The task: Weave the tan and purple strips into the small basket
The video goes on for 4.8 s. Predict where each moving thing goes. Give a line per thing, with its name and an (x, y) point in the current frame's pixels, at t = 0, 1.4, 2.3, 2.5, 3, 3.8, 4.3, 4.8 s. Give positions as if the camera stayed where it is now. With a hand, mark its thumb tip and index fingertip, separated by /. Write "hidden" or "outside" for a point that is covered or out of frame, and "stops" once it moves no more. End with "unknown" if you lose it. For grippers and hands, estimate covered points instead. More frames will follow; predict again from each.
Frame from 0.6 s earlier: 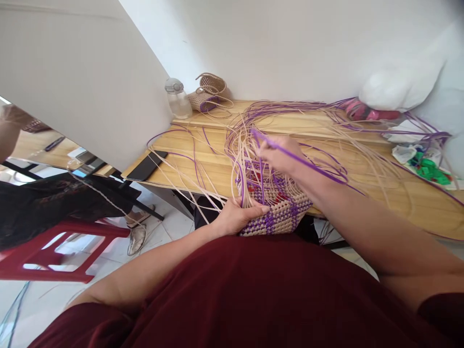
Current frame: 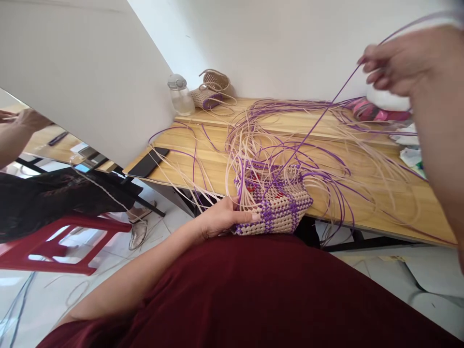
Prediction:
small tan and purple woven basket: (273, 201) (266, 205) (266, 204) (266, 200) (265, 199) (264, 205) (263, 199) (262, 197)
tan strip: hidden hidden (267, 182) (261, 202) (261, 220) (259, 232) (258, 231) (255, 222)
left hand: (262, 220)/(265, 211) (262, 211)/(259, 211) (263, 215)/(259, 211) (266, 210)/(261, 211) (266, 207)/(259, 208) (262, 208)/(253, 209) (256, 208)/(252, 205) (255, 207)/(248, 208)
right hand: (361, 52)/(360, 73) (252, 193)/(248, 191) (273, 192)/(260, 183) (268, 209)/(253, 193) (264, 210)/(248, 194) (250, 196)/(254, 202) (266, 206)/(266, 210) (256, 203)/(257, 206)

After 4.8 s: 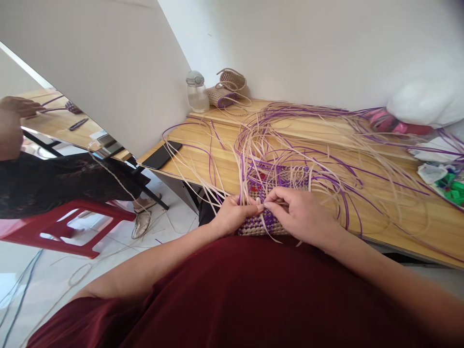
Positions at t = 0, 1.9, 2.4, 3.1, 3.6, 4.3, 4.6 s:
tan strip: (265, 222) hidden (275, 184) (277, 195) (269, 211) (269, 203) (269, 200)

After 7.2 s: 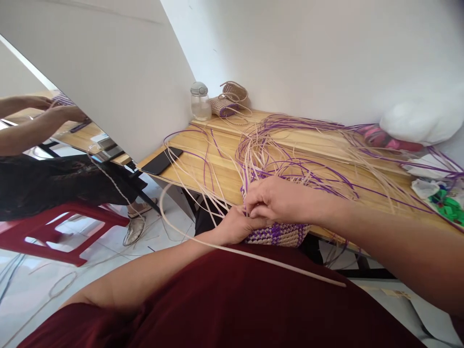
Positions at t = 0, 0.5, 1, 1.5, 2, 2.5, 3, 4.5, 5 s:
small tan and purple woven basket: (276, 217) (276, 215) (277, 210) (278, 210) (278, 210) (278, 211) (279, 211) (295, 210) (293, 216)
tan strip: (190, 239) (153, 241) (170, 259) (274, 232) (272, 231) (270, 230) (275, 229) (254, 255) (288, 182)
left hand: (274, 224)/(269, 219) (267, 215)/(265, 219) (264, 218)/(264, 220) (266, 222)/(262, 225) (264, 219)/(261, 224) (268, 220)/(264, 224) (271, 217)/(266, 220) (284, 223)/(282, 214) (287, 227)/(279, 218)
right hand: (258, 211)/(253, 217) (247, 210)/(248, 214) (270, 231)/(276, 231) (277, 236)/(282, 240) (275, 235)/(281, 247) (272, 230)/(281, 249) (276, 215)/(283, 229) (282, 207)/(272, 203) (296, 182)/(294, 192)

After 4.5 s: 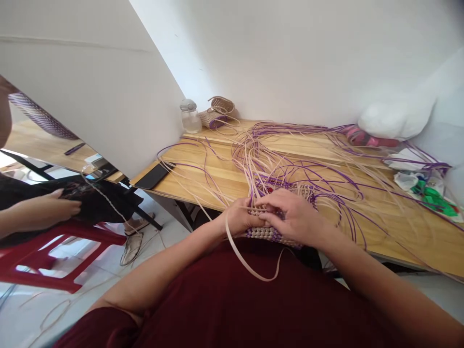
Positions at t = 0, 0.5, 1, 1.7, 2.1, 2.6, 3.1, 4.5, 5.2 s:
small tan and purple woven basket: (280, 213) (279, 219) (283, 216) (281, 220) (279, 224) (276, 219) (278, 216) (269, 224) (274, 219)
tan strip: (243, 261) (265, 188) (318, 166) hidden hidden hidden hidden hidden hidden
tan strip: hidden hidden hidden (264, 207) (267, 195) (267, 220) (264, 230) (261, 240) (261, 235)
left hand: (271, 226)/(268, 218) (273, 230)/(267, 222) (274, 225)/(264, 217) (273, 232)/(263, 225) (270, 228)/(265, 227) (269, 235)/(270, 233) (269, 224)/(263, 224) (264, 227)/(257, 223) (262, 218)/(253, 220)
right hand: (267, 212)/(258, 208) (271, 188)/(272, 196) (326, 160)/(319, 169) (269, 208)/(270, 208) (277, 204)/(265, 201) (275, 227)/(262, 222) (265, 241)/(256, 210) (265, 208)/(264, 212) (263, 217)/(265, 222)

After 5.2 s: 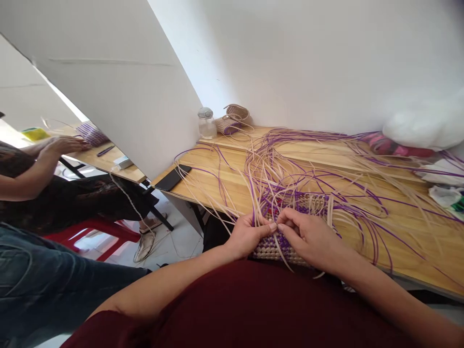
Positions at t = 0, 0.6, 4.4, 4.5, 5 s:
tan strip: (278, 244) (277, 241) (309, 271) (290, 258) (278, 247)
right hand: (281, 225)/(282, 231) (280, 226)/(283, 231) (316, 227)/(317, 235) (286, 245)/(297, 253) (279, 253)/(291, 263)

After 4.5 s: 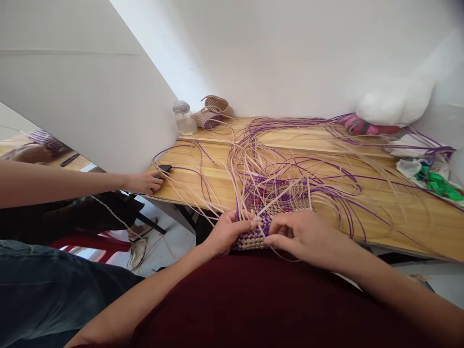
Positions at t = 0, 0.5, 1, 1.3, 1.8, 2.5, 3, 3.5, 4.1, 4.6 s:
tan strip: (273, 247) (263, 238) (264, 235) (262, 235) (264, 237) (264, 245) (266, 249) (266, 248) (270, 231) (274, 224)
right hand: (268, 235)/(280, 241) (263, 244)/(276, 252) (259, 211)/(254, 214) (256, 210)/(254, 213) (263, 216)/(269, 222) (265, 220)/(274, 225) (266, 222)/(274, 228) (269, 223)/(270, 224) (259, 219)/(256, 221) (254, 209)/(259, 212)

